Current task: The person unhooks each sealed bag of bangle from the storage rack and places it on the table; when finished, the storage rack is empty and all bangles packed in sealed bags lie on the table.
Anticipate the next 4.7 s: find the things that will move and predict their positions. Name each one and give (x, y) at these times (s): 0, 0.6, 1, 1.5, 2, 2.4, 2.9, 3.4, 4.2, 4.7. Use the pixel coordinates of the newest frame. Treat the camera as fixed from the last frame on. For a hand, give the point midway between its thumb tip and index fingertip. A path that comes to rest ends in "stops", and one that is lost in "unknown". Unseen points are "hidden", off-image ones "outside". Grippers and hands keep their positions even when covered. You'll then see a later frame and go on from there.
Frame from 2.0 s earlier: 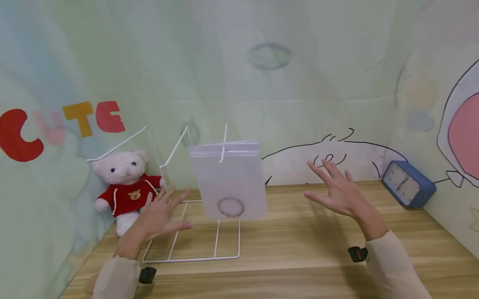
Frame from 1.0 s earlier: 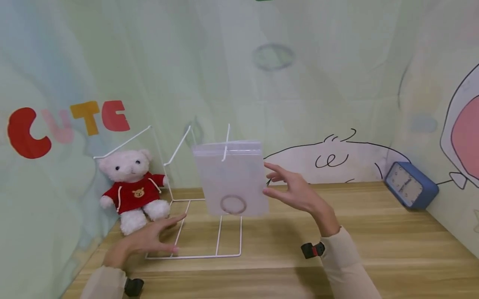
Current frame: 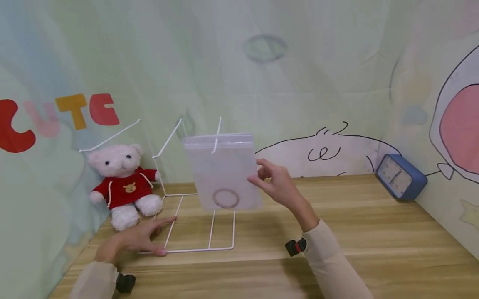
sealed bag with dark bangle: (224, 173) (224, 172) (231, 171) (233, 170) (239, 174) (242, 177) (251, 175) (271, 165) (299, 155) (298, 157)
right hand: (240, 172) (242, 173) (248, 167) (251, 166) (255, 166) (256, 165) (266, 161) (289, 153) (315, 146) (312, 149)

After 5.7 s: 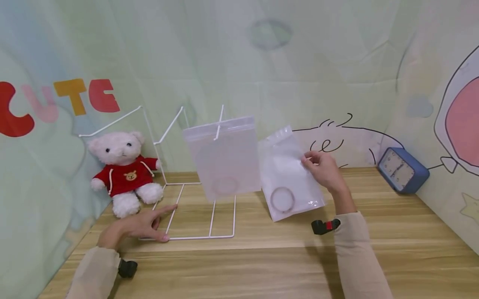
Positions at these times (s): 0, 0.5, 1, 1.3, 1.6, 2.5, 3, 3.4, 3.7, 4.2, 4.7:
sealed bag with dark bangle: (289, 175) (283, 185) (275, 203) (272, 206) (271, 207) (268, 213) stops
right hand: (292, 159) (284, 164) (276, 181) (275, 188) (275, 192) (276, 191) (267, 180) (259, 161) (251, 155) (245, 163) (248, 161)

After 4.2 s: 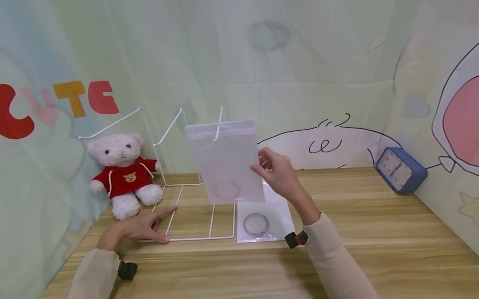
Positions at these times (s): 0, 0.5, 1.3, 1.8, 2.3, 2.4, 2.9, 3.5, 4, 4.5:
sealed bag with pink bangle: (226, 162) (230, 161) (242, 160) (252, 161) (251, 162) (252, 161) (266, 152) (286, 146) (301, 150) (310, 159)
right hand: (244, 163) (247, 161) (256, 153) (263, 149) (267, 147) (269, 146) (288, 139) (307, 133) (315, 135) (317, 142)

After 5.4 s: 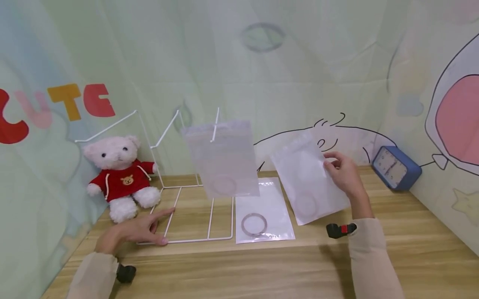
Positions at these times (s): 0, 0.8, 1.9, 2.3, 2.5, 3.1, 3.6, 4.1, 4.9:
sealed bag with pink bangle: (310, 179) (318, 198) (316, 205) (315, 212) stops
right hand: (314, 158) (318, 173) (321, 192) (326, 190) (324, 188) (307, 178) (290, 172) (268, 168) (241, 168)

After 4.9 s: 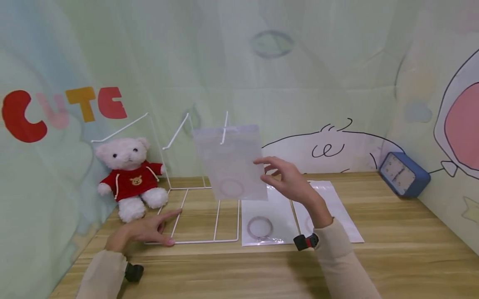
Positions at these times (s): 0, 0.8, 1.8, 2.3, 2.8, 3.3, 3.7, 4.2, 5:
sealed bag with pink bangle: (231, 163) (233, 165) (250, 168) (251, 169) (253, 170) (278, 162) (307, 159) (347, 164) (372, 186)
right hand: (249, 170) (249, 161) (262, 154) (264, 155) (269, 155) (294, 150) (323, 146) (359, 152) (377, 167)

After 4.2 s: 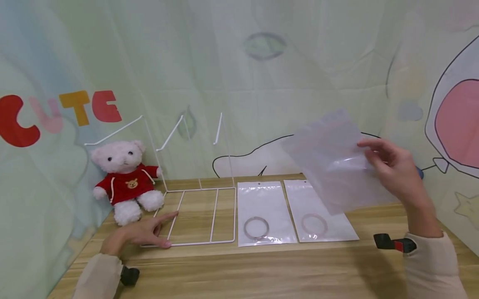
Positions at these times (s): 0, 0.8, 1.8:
sealed bag with pink bangle: (341, 163) (366, 184) (377, 202)
right hand: (352, 150) (370, 165) (380, 184)

